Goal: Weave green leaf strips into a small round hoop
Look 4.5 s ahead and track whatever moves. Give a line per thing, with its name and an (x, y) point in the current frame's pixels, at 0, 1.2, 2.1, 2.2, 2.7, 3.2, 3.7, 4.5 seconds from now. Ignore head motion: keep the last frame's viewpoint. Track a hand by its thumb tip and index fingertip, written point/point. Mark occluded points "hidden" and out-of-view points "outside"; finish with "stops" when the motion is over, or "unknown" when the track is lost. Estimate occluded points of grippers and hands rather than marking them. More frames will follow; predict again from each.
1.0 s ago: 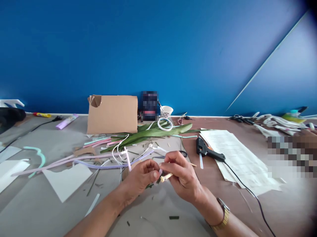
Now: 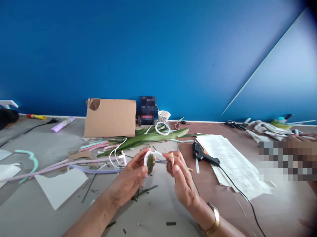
small round hoop with woven green leaf strips: (150, 162) (139, 154) (138, 149) (138, 150) (142, 154) (143, 155) (148, 151) (146, 151)
short wooden stick: hidden (156, 159) (148, 173) (152, 169) (155, 170) (156, 169) (159, 166) (159, 163)
left hand: (147, 167)/(149, 151) (137, 156)/(135, 146) (139, 155)/(130, 146) (140, 156)/(131, 146) (145, 161)/(135, 151) (144, 164)/(135, 152) (144, 165)/(138, 147) (149, 161)/(146, 161)

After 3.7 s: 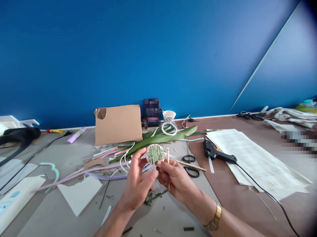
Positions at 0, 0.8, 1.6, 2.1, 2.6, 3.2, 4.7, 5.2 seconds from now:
small round hoop with woven green leaf strips: (156, 154) (154, 155) (152, 154) (151, 154) (155, 155) (153, 156) (145, 151) (144, 151)
short wooden stick: (168, 169) (169, 166) (167, 167) (168, 166) (170, 165) (170, 165) (156, 166) (154, 166)
left hand: (153, 169)/(145, 151) (158, 164)/(155, 164) (153, 162)/(150, 168) (153, 162)/(152, 168) (157, 163)/(155, 168) (156, 164)/(155, 173) (149, 159)/(149, 168) (149, 160)/(148, 167)
right hand: (157, 162)/(165, 170) (155, 162)/(162, 169) (154, 165)/(159, 171) (156, 163)/(160, 169) (158, 160)/(164, 168) (157, 160)/(164, 169) (155, 166)/(151, 176) (154, 168)/(148, 177)

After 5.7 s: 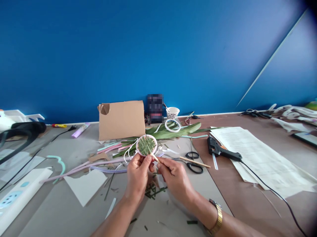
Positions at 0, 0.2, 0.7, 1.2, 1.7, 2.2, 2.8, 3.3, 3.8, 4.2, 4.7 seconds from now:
small round hoop with woven green leaf strips: (147, 145) (147, 145) (147, 146) (148, 146) (148, 146) (148, 147) (150, 147) (156, 150) stops
short wooden stick: (158, 161) (158, 160) (159, 160) (159, 161) (157, 163) (157, 165) (161, 170) (166, 172) (167, 172) (166, 172) (169, 174)
left hand: (152, 155)/(152, 161) (152, 155)/(152, 160) (153, 155)/(152, 160) (154, 155)/(153, 160) (154, 155)/(151, 164) (153, 154)/(149, 165) (155, 155)/(153, 161) (159, 157)/(158, 164) stops
right hand: (159, 165)/(154, 172) (159, 164)/(155, 171) (160, 164)/(155, 171) (159, 163)/(155, 170) (155, 165)/(153, 172) (154, 166)/(149, 172) (163, 157)/(159, 150) (163, 156)/(163, 159) (164, 155)/(166, 159) (164, 158)/(165, 160) (162, 160)/(164, 160)

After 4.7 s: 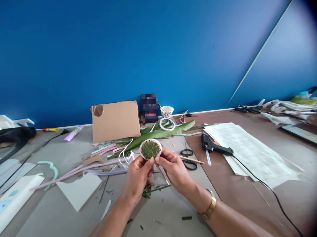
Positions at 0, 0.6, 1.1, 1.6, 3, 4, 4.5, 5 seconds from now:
short wooden stick: (162, 172) (163, 176) (163, 179) (164, 176) (159, 178) (154, 177) stops
right hand: (154, 160)/(157, 159) (154, 158)/(155, 158) (155, 156)/(157, 157) (156, 155)/(158, 156) (158, 151)/(159, 161) (156, 158)/(157, 161) stops

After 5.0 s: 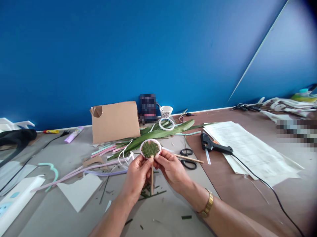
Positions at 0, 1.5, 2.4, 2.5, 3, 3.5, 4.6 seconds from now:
left hand: (153, 157)/(153, 163) (154, 157)/(153, 164) (154, 158)/(153, 161) (154, 158)/(153, 162) (154, 157)/(152, 161) (153, 157)/(154, 158) (154, 157)/(152, 156)

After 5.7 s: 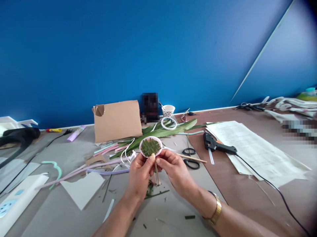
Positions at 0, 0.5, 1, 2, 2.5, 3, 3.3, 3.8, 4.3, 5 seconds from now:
small round hoop with woven green leaf strips: (151, 147) (152, 147) (155, 149) (157, 145) (156, 147) (153, 149) (152, 149) (154, 149) (154, 149) (151, 149)
short wooden stick: (157, 170) (158, 171) (159, 173) (161, 173) (161, 175) (160, 177) (161, 176) (162, 178) (163, 175) (158, 177)
left hand: (155, 155)/(154, 157) (156, 155)/(155, 157) (159, 155)/(157, 162) (149, 154)/(151, 150) (148, 153)/(152, 151) (146, 151)/(147, 153) (146, 151)/(147, 154) (144, 151)/(148, 155) (160, 157)/(155, 156) (156, 156)/(154, 157)
right hand: (155, 159)/(156, 160) (154, 158)/(157, 159) (156, 155)/(162, 162) (159, 152)/(164, 158) (157, 153)/(162, 159) (155, 155)/(160, 163) (156, 154)/(160, 163) (156, 154)/(162, 162) (158, 154)/(162, 160) (162, 150)/(161, 159)

